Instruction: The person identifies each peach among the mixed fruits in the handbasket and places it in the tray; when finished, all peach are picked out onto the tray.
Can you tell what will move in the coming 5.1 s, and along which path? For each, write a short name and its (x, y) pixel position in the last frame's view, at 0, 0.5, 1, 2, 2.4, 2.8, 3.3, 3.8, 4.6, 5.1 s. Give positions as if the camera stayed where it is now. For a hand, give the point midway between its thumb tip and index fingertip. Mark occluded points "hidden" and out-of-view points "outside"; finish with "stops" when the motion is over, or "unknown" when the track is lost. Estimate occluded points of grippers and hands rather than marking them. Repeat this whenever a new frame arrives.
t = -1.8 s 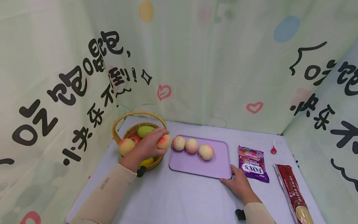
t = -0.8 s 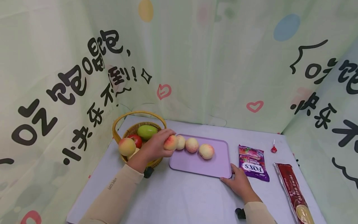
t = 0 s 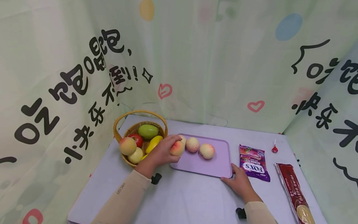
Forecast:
yellow-pink peach: (177, 148) (178, 151) (179, 155) (180, 157) (181, 158) stops
left hand: (185, 147) (186, 150) (188, 153) (189, 156) stops

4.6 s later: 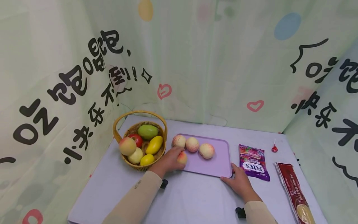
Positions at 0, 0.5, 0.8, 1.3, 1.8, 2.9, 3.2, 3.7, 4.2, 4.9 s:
left hand: (189, 156) (189, 157) (189, 158) (187, 156) (181, 152) (163, 138) (158, 137) (151, 137) (147, 140) (144, 143)

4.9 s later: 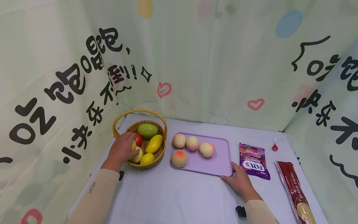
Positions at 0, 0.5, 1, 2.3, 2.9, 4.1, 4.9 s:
yellow-pink peach: (130, 145) (131, 145) (132, 145) (136, 142) (142, 142) (157, 145) (173, 150)
left hand: (143, 142) (141, 143) (141, 144) (146, 140) (153, 140) (167, 142) (181, 147)

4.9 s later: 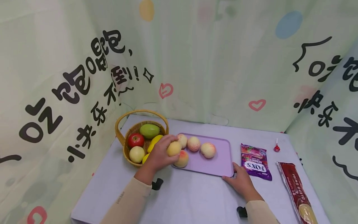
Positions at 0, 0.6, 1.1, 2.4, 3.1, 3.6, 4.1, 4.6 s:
yellow-pink peach: (174, 149) (187, 153) (193, 156) (200, 160) (200, 161) stops
left hand: (183, 147) (195, 152) (202, 155) (208, 160) (209, 161) stops

